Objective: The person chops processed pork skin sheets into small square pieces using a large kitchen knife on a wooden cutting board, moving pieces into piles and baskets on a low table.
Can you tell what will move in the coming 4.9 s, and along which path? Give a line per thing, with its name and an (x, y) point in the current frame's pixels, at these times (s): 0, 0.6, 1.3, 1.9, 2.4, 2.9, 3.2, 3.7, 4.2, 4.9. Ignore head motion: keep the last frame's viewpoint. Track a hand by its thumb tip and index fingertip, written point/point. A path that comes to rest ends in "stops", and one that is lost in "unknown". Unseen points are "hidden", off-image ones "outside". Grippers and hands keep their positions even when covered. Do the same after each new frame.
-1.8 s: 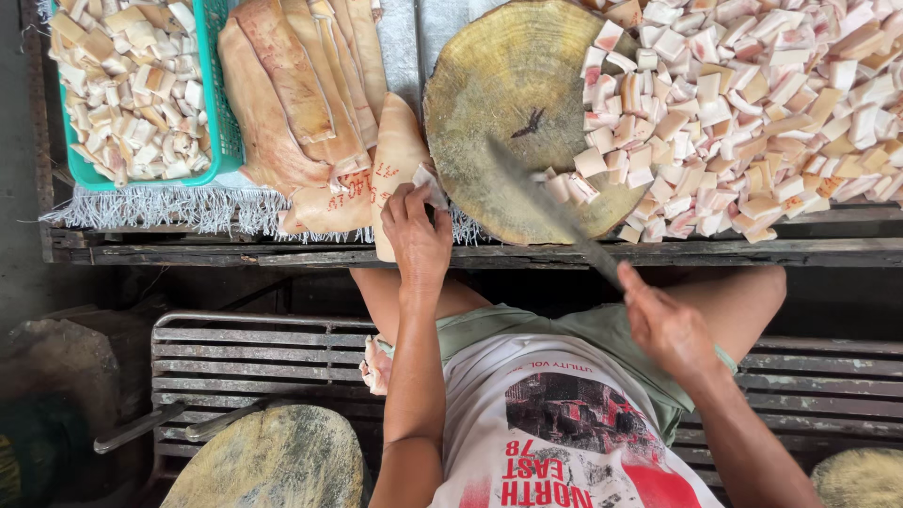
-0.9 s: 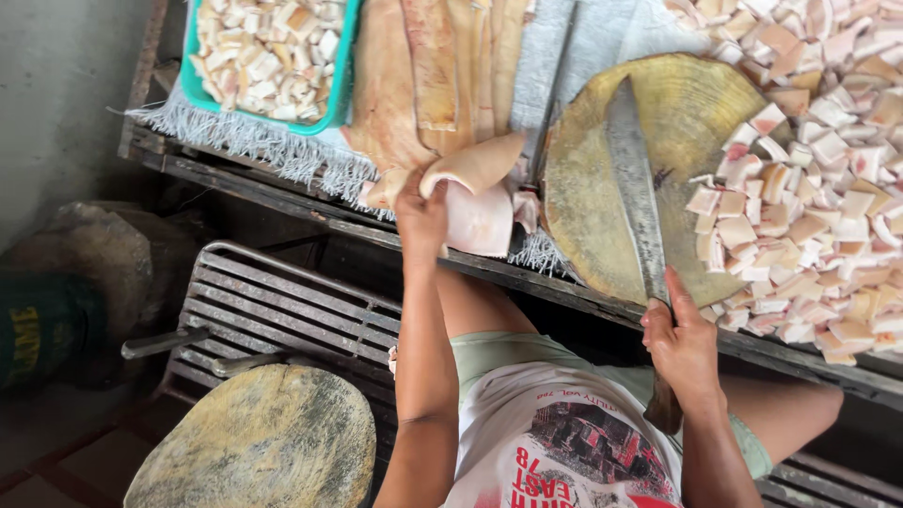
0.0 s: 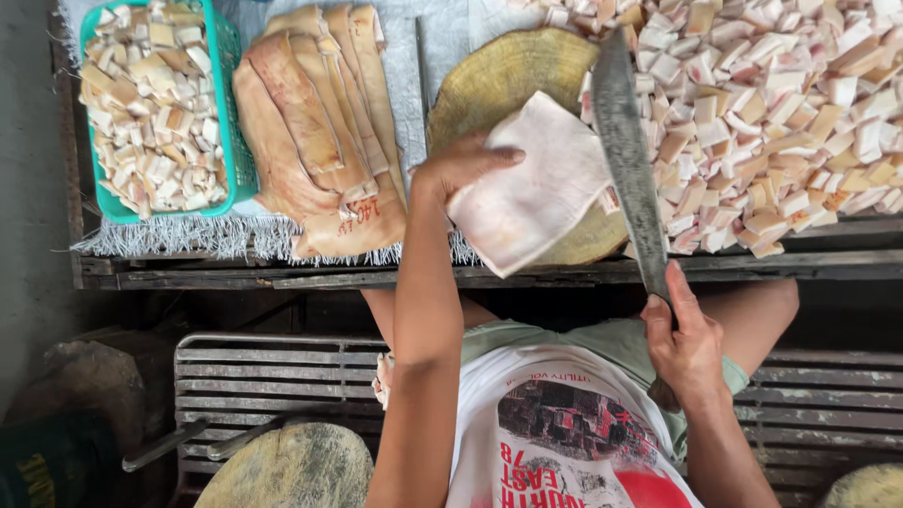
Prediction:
large machete-style knife: (638, 198) (567, 227) (589, 239) (543, 227) (539, 226) (585, 199) (698, 198) (699, 189) (624, 186) (612, 201)
pale pork skin sheet: (533, 183) (523, 180) (521, 182) (518, 221) (513, 220) (469, 247) (535, 175) (648, 124) (651, 132) (651, 132)
smaller cut piece of pork skin: hidden hidden hidden hidden hidden (570, 207) (570, 207) (570, 207) (530, 226) (532, 233)
left hand: (523, 157)/(511, 142) (486, 232)/(465, 233) (492, 227)/(448, 200) (489, 272)/(452, 238) (486, 273)/(447, 236) (454, 272)/(441, 236) (518, 208)/(497, 148) (601, 175)/(574, 119) (497, 213)/(479, 203) (481, 244)/(471, 247)
right hand: (654, 301)/(673, 262) (618, 319)/(616, 277) (653, 353)/(642, 308) (597, 314)/(592, 270) (594, 322)/(586, 278) (626, 314)/(637, 269) (683, 316)/(722, 278) (690, 291)/(722, 251) (653, 277)/(661, 231) (650, 328)/(667, 292)

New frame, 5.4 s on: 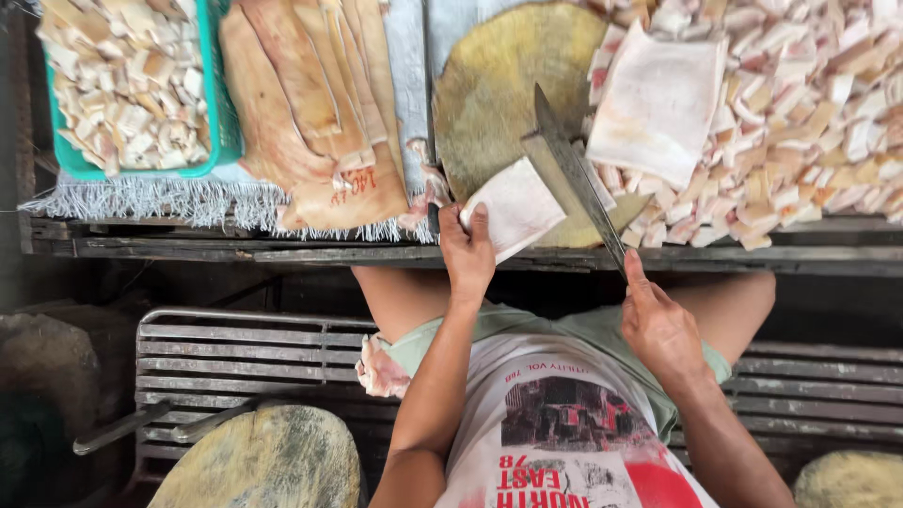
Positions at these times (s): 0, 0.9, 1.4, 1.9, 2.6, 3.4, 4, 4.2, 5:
large machete-style knife: (587, 195) (822, 220) (572, 185) (545, 188) (556, 192) (548, 201) (534, 169) (605, 144) (678, 171)
smaller cut piece of pork skin: (514, 209) (532, 189) (511, 192) (518, 190) (516, 195) (529, 205) (531, 211) (528, 215) (514, 222)
left hand: (480, 206)/(467, 207) (491, 193)/(484, 185) (482, 192)/(483, 191) (493, 183)/(477, 175) (490, 192)/(479, 186) (529, 217)/(502, 192) (508, 225)/(506, 211) (505, 224)/(505, 208) (501, 226)/(492, 223)
right hand: (632, 306)/(632, 251) (714, 304)/(778, 296) (618, 289)/(621, 246) (600, 285)/(594, 239) (609, 301)/(610, 254) (602, 298)/(601, 254) (581, 259)/(579, 213) (644, 284)/(668, 255) (676, 327)/(719, 309)

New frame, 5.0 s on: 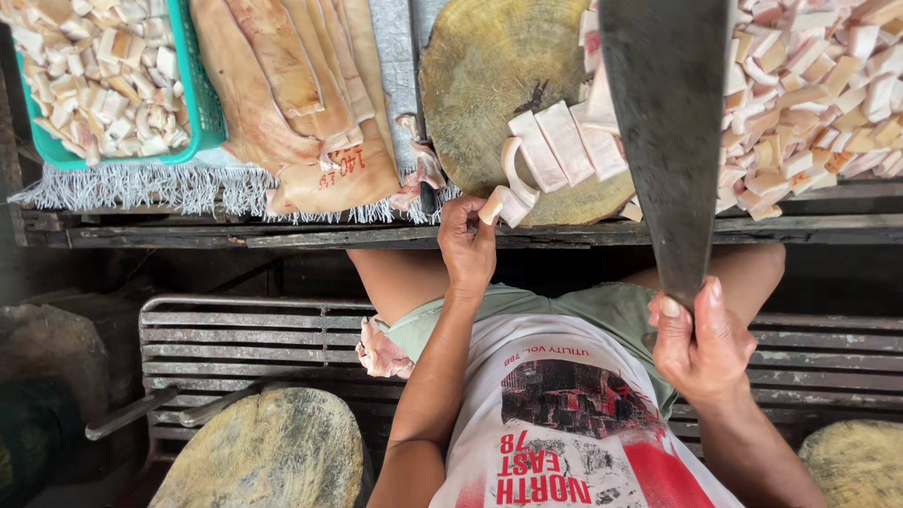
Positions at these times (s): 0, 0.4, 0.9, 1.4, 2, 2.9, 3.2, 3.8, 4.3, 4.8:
large machete-style knife: (672, 141) (566, 197) (695, 141) (655, 131) (575, 29) (608, 30) (723, 3) (755, 41) (569, 167) (554, 163)
pale pork skin sheet: (604, 96) (604, 96) (604, 96) (604, 96) (604, 96) (604, 96) (604, 96) (694, 36) (519, 173) (500, 167)
bunch of short pork skin strips: (564, 145) (564, 145) (602, 119) (561, 111) (466, 33) (488, 25) (505, 30) stops
left hand: (493, 208)/(484, 205) (491, 201)/(480, 201) (619, 195)/(622, 122) (580, 158)/(564, 116) (496, 79)/(479, 33) (521, 88)/(518, 34) (615, 58)/(587, 7) (572, 117)/(573, 87) (478, 195)/(461, 181) (483, 187)/(453, 179)
right hand: (674, 304)/(717, 283) (624, 293)/(624, 251) (676, 249)/(706, 203) (650, 232)/(673, 180) (571, 114)/(595, 57) (596, 125)/(631, 65) (682, 122)/(732, 60) (718, 170)/(772, 100) (625, 267)/(624, 222) (611, 259)/(607, 215)

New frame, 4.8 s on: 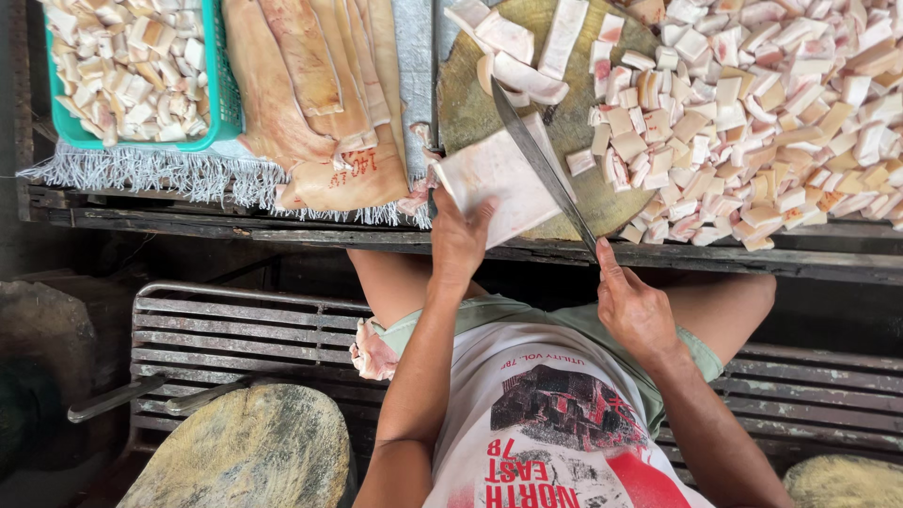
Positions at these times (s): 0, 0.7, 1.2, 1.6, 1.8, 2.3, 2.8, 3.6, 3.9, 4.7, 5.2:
large machete-style knife: (556, 183) (554, 188) (570, 163) (569, 191) (580, 201) (599, 209) (597, 197) (646, 182) (650, 169) (808, 278) (555, 180)
pale pork skin sheet: (502, 181) (511, 201) (511, 195) (506, 192) (498, 201) (505, 199) (512, 194) (492, 197) (496, 193) (506, 179) (510, 188)
left hand: (484, 201)/(456, 190) (503, 210)/(474, 193) (500, 220)/(473, 208) (495, 215)/(467, 203) (491, 216)/(463, 202) (493, 217)/(464, 203) (503, 213)/(474, 199) (484, 215)/(457, 202) (493, 210)/(463, 195) (508, 207)/(473, 186) (522, 211)/(492, 181)
right hand: (603, 283)/(603, 240) (611, 288)/(608, 244) (613, 272)/(616, 224) (629, 298)/(629, 255) (637, 304)/(634, 261) (636, 306)/(641, 269) (636, 302)/(643, 258) (672, 302)/(688, 258) (648, 309)/(679, 274) (689, 292)/(723, 277) (605, 277)/(603, 232)

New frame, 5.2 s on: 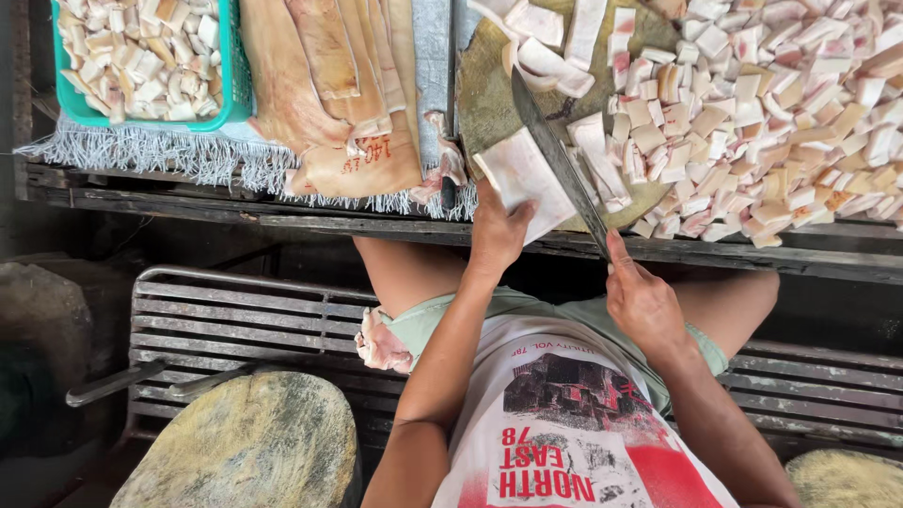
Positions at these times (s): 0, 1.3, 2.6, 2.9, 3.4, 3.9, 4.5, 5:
large machete-style knife: (567, 176) (847, 242) (845, 242) (563, 167) (551, 156) (575, 154) (562, 194) (730, 149)
pale pork skin sheet: (525, 183) (534, 173) (544, 172) (545, 174) (540, 183) (547, 187) (541, 207) (546, 189)
left hand: (533, 207)/(504, 176) (523, 187)/(501, 188) (532, 193)/(506, 190) (538, 192)/(505, 174) (525, 184)/(503, 154) (519, 167)/(510, 160) (520, 175)/(510, 169) (510, 171)/(504, 167)
right hand: (616, 275)/(615, 230) (686, 282)/(730, 277) (746, 296)/(848, 287) (606, 274)/(610, 226) (583, 236)/(587, 188) (613, 262)/(621, 213) (616, 298)/(614, 247) (712, 291)/(765, 256)

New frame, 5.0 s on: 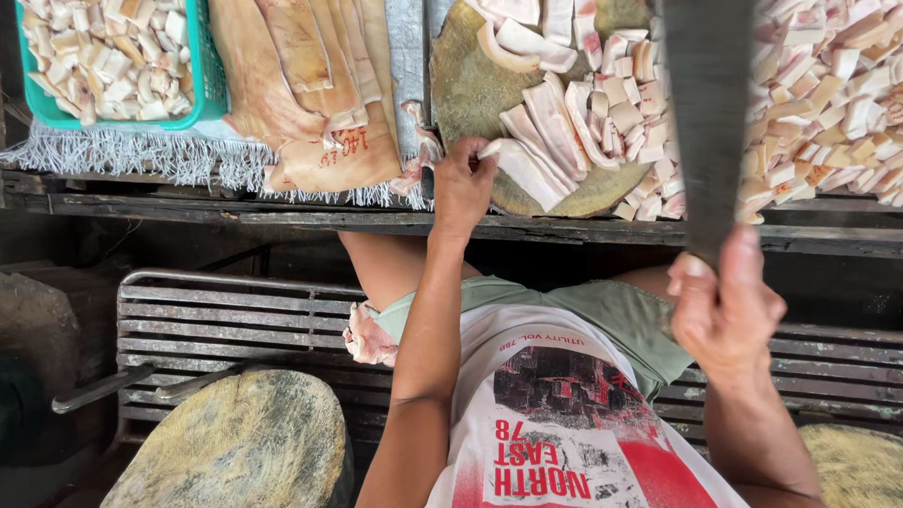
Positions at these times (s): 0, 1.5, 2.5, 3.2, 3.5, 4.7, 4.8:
large machete-style knife: (708, 120) (666, 154) (624, 116) outside (746, 23) (475, 81) (472, 81)
bunch of long pork skin strips: (562, 130) (575, 154) (569, 12) outside outside (546, 23) (546, 23)
black-handled sharpening rod: (426, 73) (426, 73) (426, 73) (426, 73) (426, 73) (435, 56) (429, 51)
left hand: (493, 155)/(488, 151) (521, 198)/(598, 138) (541, 57)/(526, 1) (744, 15)/outside (604, 15)/outside (440, 113)/(427, 108) (436, 109)/(428, 97)
right hand: (695, 263)/(745, 225) (656, 239)/(685, 191) (644, 229)/(658, 189) (846, 98)/outside (720, 123)/(760, 65) (501, 200)/(495, 189) (498, 194)/(492, 183)

